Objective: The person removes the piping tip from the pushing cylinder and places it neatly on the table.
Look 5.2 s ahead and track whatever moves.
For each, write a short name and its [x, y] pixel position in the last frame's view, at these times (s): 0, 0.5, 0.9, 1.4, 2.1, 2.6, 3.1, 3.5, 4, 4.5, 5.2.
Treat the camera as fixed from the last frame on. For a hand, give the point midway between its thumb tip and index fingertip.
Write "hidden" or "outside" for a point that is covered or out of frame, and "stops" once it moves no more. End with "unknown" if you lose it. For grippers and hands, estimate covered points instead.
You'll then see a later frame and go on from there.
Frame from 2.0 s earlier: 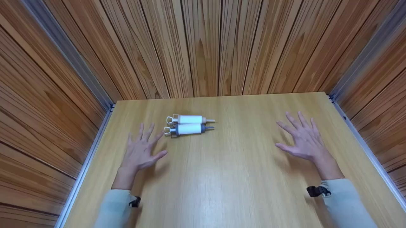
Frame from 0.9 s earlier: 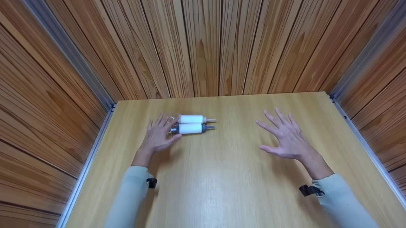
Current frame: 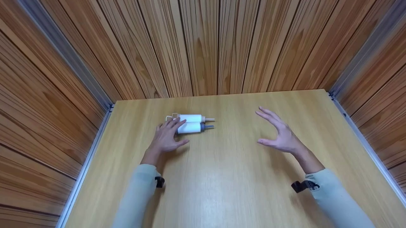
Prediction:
white piping syringe cylinder with gray collar: [188, 128] [189, 129] [190, 131] [190, 133] [190, 133] [196, 135] [206, 135] [211, 137] [216, 138] [219, 141] [217, 142]
gray piping tip: [206, 127] [207, 127] [206, 123] [207, 127] [209, 127] [216, 131] [227, 132] [233, 135] [239, 138] [242, 142] [242, 143]
left hand: [190, 130] [191, 132] [190, 134] [189, 135] [189, 136] [194, 137] [203, 138] [208, 139] [213, 141] [215, 143] [219, 144]
right hand: [260, 127] [262, 125] [261, 125] [259, 126] [259, 129] [247, 139] [241, 141] [240, 139] [238, 141] stops

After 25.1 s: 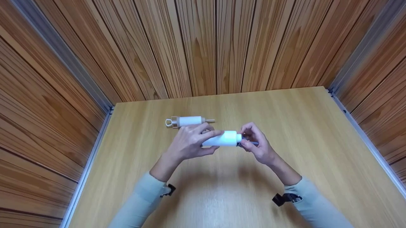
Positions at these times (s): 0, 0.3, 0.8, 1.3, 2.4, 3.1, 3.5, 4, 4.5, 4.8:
white piping syringe cylinder with gray collar: [220, 139] [220, 138] [219, 137] [216, 137] [198, 142] [185, 142] [200, 139] [205, 143] [196, 145] [192, 143]
gray piping tip: [247, 142] [246, 141] [244, 139] [244, 136] [252, 131] stops
left hand: [223, 141] [223, 140] [222, 139] [219, 139] [201, 143] [189, 142] [203, 140] [208, 144] [200, 145] [195, 144]
right hand: [244, 138] [244, 138] [245, 137] [249, 134] [257, 131] [262, 130] stops

